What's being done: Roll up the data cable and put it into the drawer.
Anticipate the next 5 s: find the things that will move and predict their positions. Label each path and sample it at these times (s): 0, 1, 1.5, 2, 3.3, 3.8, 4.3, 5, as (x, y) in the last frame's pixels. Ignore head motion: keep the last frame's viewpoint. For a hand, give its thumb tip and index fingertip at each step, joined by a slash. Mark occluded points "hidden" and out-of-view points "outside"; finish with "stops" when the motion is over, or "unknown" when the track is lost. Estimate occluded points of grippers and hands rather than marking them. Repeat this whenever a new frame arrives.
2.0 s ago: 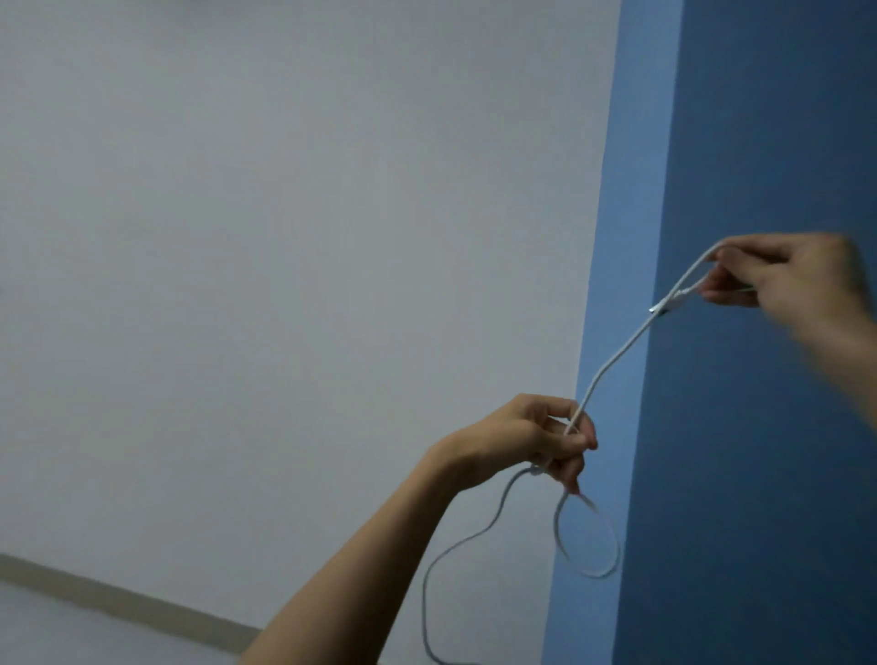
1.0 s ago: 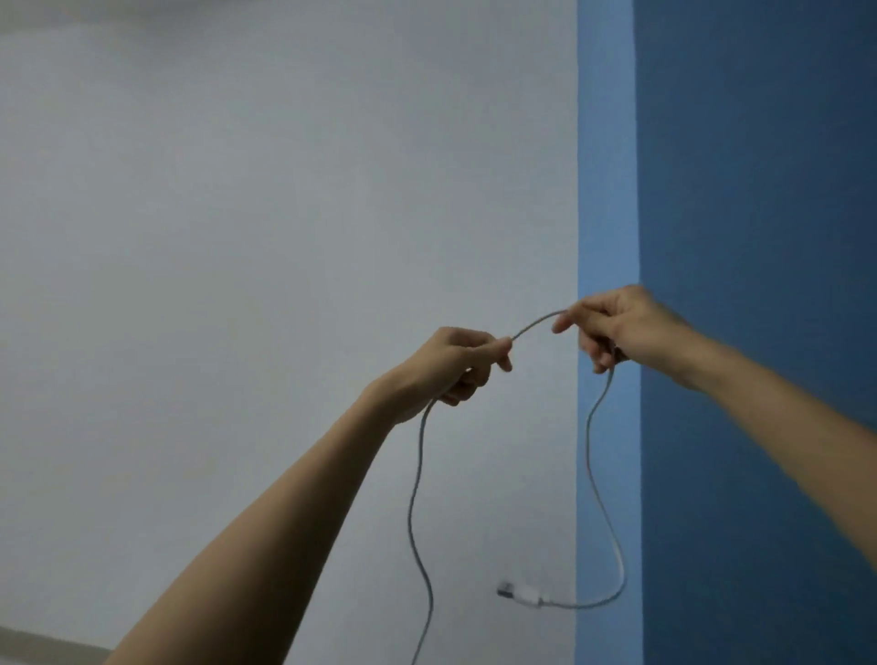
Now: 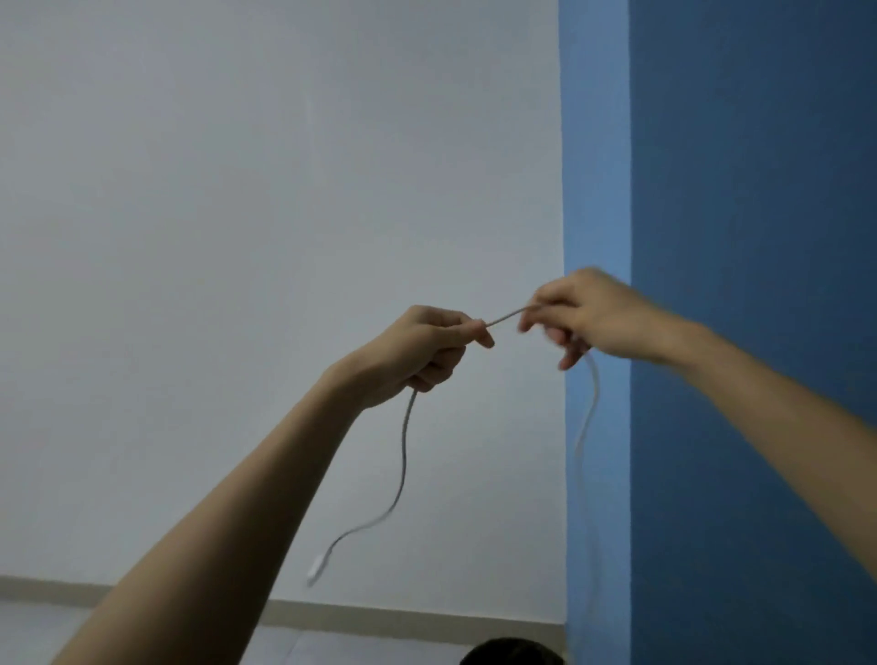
white USB data cable: (569, 329) (678, 408) (615, 419) (561, 435) (516, 369) (499, 355) (483, 342) (501, 388)
left hand: (479, 331)/(481, 357) (533, 290)/(559, 322) unknown
right hand: (532, 309)/(525, 326) (566, 251)/(572, 282) (512, 250)/(516, 268) (482, 366)/(470, 405) (529, 274)/(536, 287) unknown

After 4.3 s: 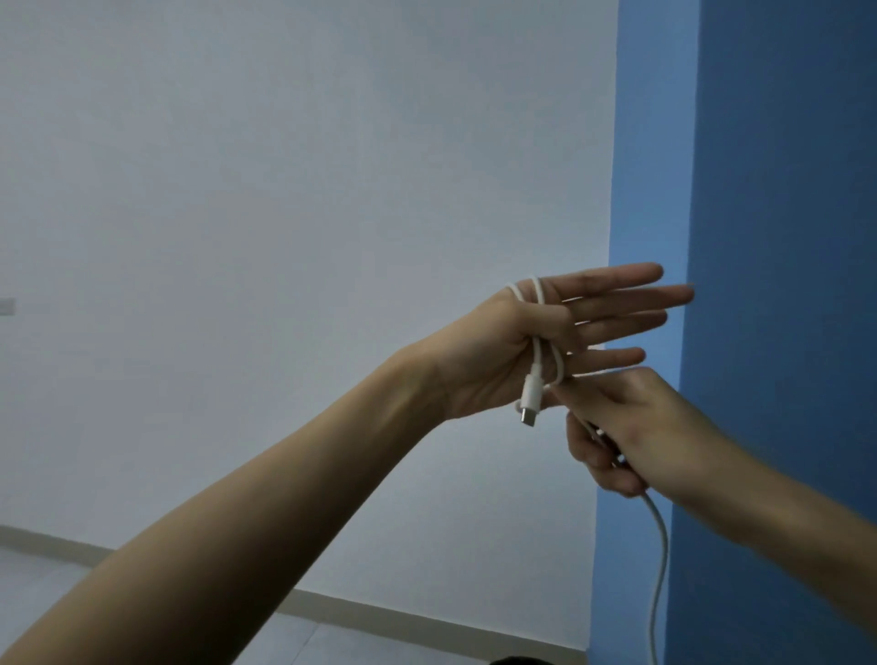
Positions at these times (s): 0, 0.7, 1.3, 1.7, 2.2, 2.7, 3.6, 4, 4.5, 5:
white USB data cable: (541, 343) (565, 389) (569, 350) (534, 340) (555, 381) (552, 356) (598, 357) (553, 323) (603, 357) (587, 386)
left hand: (578, 355)/(659, 291) (644, 386)/(662, 441) (630, 399)/(713, 314) (586, 371)/(628, 367) (611, 424)/(679, 426) (599, 387)/(671, 334) (659, 382)/(742, 319) (603, 341)/(640, 304) (668, 383)/(653, 446) (697, 419)/(628, 488)
right hand: (551, 385)/(552, 442) (597, 346)/(596, 354) (558, 380)/(564, 415) (536, 432)/(540, 451) (586, 316)/(591, 328) (541, 394)/(546, 429) (618, 328)/(630, 374) (569, 471)/(547, 485) (626, 330)/(625, 341) (639, 391)/(614, 391)

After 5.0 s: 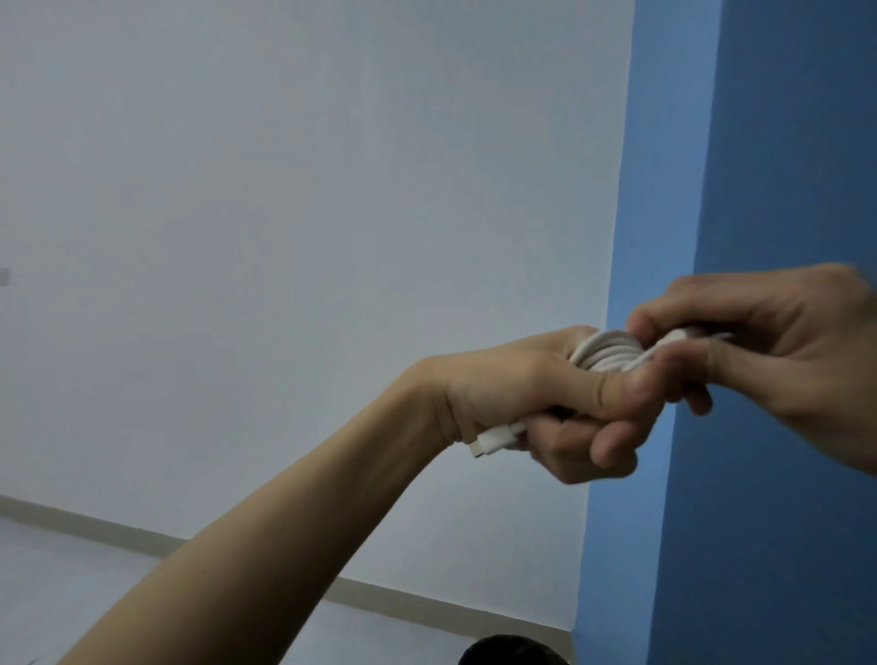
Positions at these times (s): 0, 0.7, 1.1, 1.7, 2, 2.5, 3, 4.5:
white USB data cable: (606, 357) (621, 371) (609, 363) (598, 373) (593, 373) (610, 356) (628, 354) (636, 339)
left hand: (726, 389)/(647, 460) (666, 265)/(615, 349) (649, 254)/(622, 331) (598, 362)/(585, 364) (544, 322)/(557, 322) (575, 336)/(591, 333) (612, 316)/(590, 321) (564, 308)/(593, 329)
right hand: (660, 363)/(632, 363) (654, 327)/(646, 343) (638, 295)/(603, 322) (624, 310)/(638, 365) (597, 334)/(634, 378) (631, 319)/(630, 367) (634, 310)/(642, 369) (666, 279)/(688, 351)

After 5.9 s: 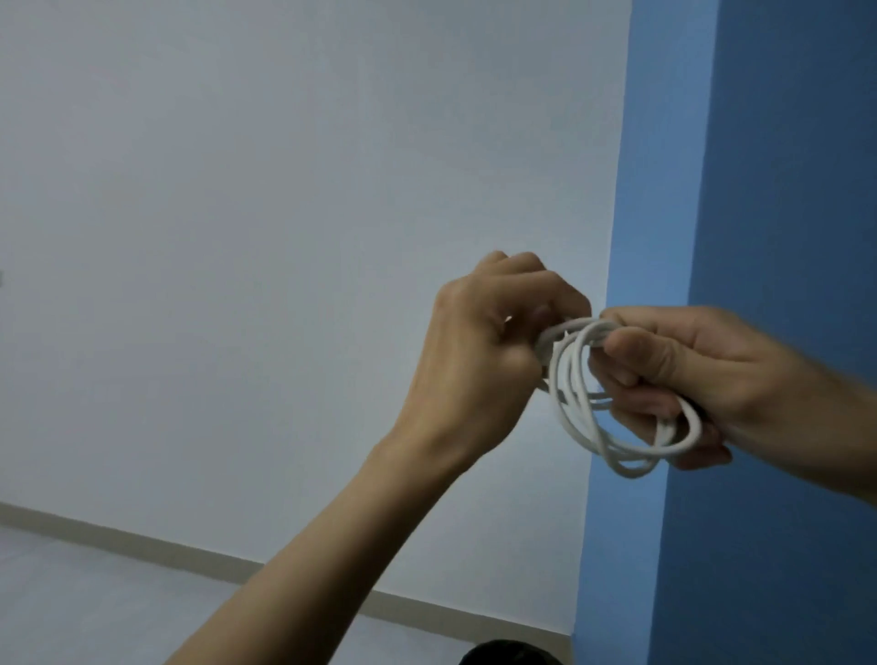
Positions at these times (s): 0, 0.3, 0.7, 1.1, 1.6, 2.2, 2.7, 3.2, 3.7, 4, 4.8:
white USB data cable: (614, 395) (621, 396) (638, 381) (629, 355) (622, 363) (609, 342) (642, 361) (569, 372) (619, 370) (633, 372) (682, 432)
left hand: (544, 325)/(577, 339) (546, 322)/(573, 283) (563, 302)/(594, 319) (580, 333)/(605, 331) (614, 321)/(621, 329) (604, 299)/(610, 312) (644, 326)/(660, 331) (559, 335)/(575, 346) (608, 322)/(634, 335) (601, 336)/(642, 334) (631, 403)/(673, 399)
right hand: (616, 335)/(653, 396) (623, 331)/(659, 401) (608, 303)/(674, 384) (622, 304)/(626, 346) (657, 297)/(675, 322) (675, 367)/(645, 358) (594, 363)/(595, 353) (738, 389)/(647, 405) (662, 356)/(605, 374) (692, 358)/(626, 348) (702, 437)/(662, 429)

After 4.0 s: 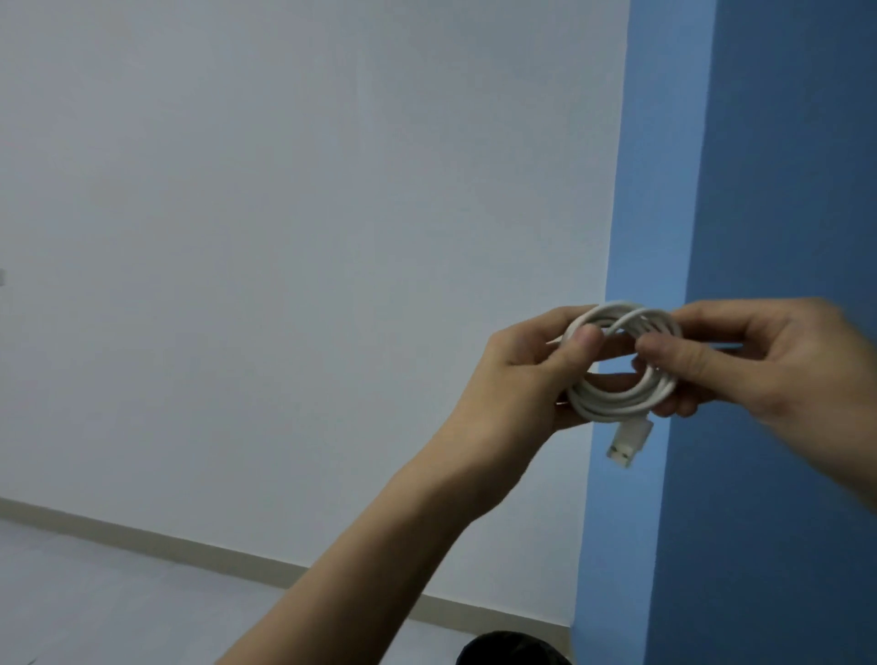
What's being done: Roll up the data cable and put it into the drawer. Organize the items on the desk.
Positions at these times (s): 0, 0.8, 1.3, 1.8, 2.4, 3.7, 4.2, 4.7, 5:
white USB data cable: (621, 362) (671, 422) outside outside outside outside hidden hidden hidden
left hand: (593, 329)/(634, 326) (624, 394)/(666, 390) (720, 664)/outside outside outside outside outside outside outside
right hand: (677, 347)/(617, 339) (693, 427)/(654, 419) outside outside outside outside outside outside outside

